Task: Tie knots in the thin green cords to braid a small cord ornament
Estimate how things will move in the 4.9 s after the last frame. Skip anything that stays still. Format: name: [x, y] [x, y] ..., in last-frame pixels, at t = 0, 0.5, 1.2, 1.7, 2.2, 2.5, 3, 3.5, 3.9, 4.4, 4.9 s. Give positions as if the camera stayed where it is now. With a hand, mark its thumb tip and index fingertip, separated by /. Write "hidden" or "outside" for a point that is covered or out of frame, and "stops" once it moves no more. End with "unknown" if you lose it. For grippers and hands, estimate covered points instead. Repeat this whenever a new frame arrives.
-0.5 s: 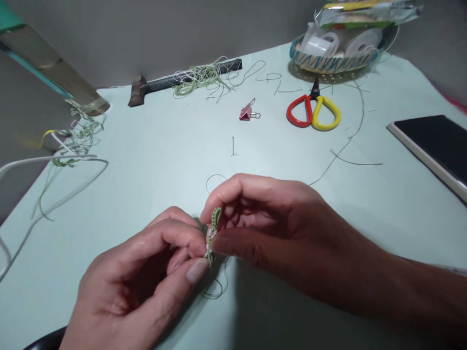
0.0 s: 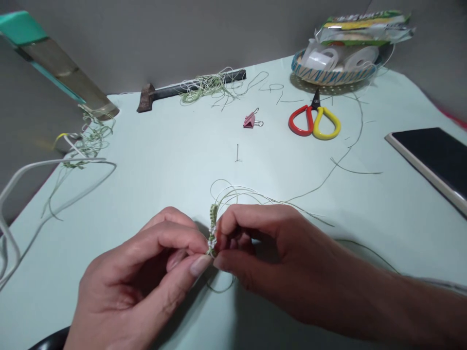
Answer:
green and white braided cord ornament: [212, 235] [200, 231] [201, 238] hidden hidden [265, 199] [240, 176] [237, 150] [236, 149] [238, 157] [238, 163]
left hand: [216, 242]/[209, 243] [201, 248]/[202, 253] [202, 242]/[209, 264] unknown
right hand: [206, 261]/[209, 257] [218, 251]/[223, 258] [226, 260]/[232, 268] unknown

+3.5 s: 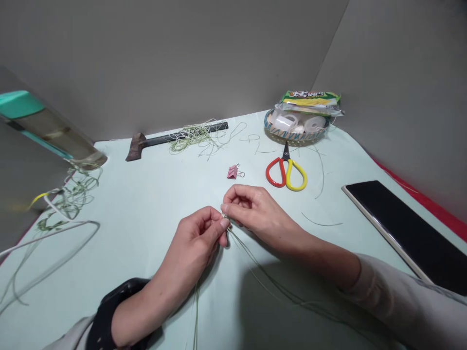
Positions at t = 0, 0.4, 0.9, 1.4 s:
left hand: [236, 219]/[224, 239] [232, 215]/[223, 237] [236, 224]/[231, 247] [240, 261]/[227, 296]
right hand: [224, 209]/[227, 213] [223, 207]/[226, 211] [237, 213]/[226, 215] [239, 264]/[222, 232]

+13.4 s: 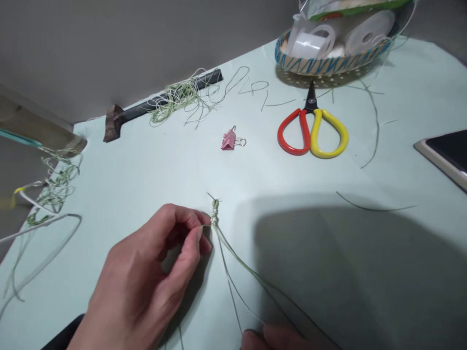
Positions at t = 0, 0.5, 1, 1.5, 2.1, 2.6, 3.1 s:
green and white braided cord ornament: [215, 219] [217, 220] [220, 221] [218, 216] [218, 209] [218, 216] [218, 216]

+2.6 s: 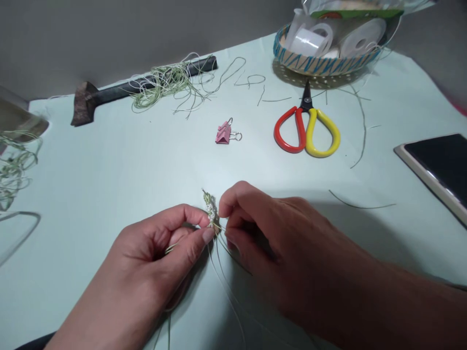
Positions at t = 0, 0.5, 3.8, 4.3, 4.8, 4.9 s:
left hand: [216, 217]/[212, 224] [208, 235]/[202, 227] unknown
right hand: [249, 248]/[223, 234] [233, 224]/[238, 249] [221, 226]/[220, 246] [234, 224]/[239, 256] [238, 220]/[234, 248] [237, 222]/[231, 246]

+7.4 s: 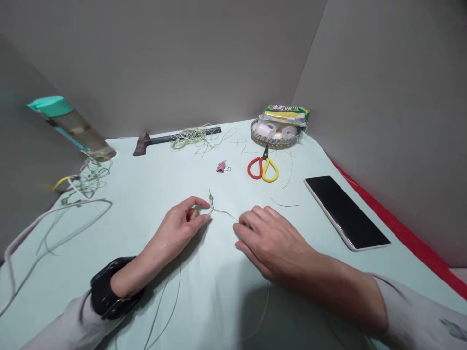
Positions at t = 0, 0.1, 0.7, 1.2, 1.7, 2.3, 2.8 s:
left hand: [211, 211]/[208, 211] [209, 213]/[207, 209] [215, 260]/[227, 233] [225, 349]/[249, 301] [202, 298]/[225, 278] [197, 219]/[198, 224] [198, 210]/[196, 225]
right hand: [238, 236]/[240, 235] [242, 239]/[241, 238] [244, 276]/[235, 249] outside [242, 227]/[243, 231] [224, 216]/[228, 212] [224, 208]/[230, 217]

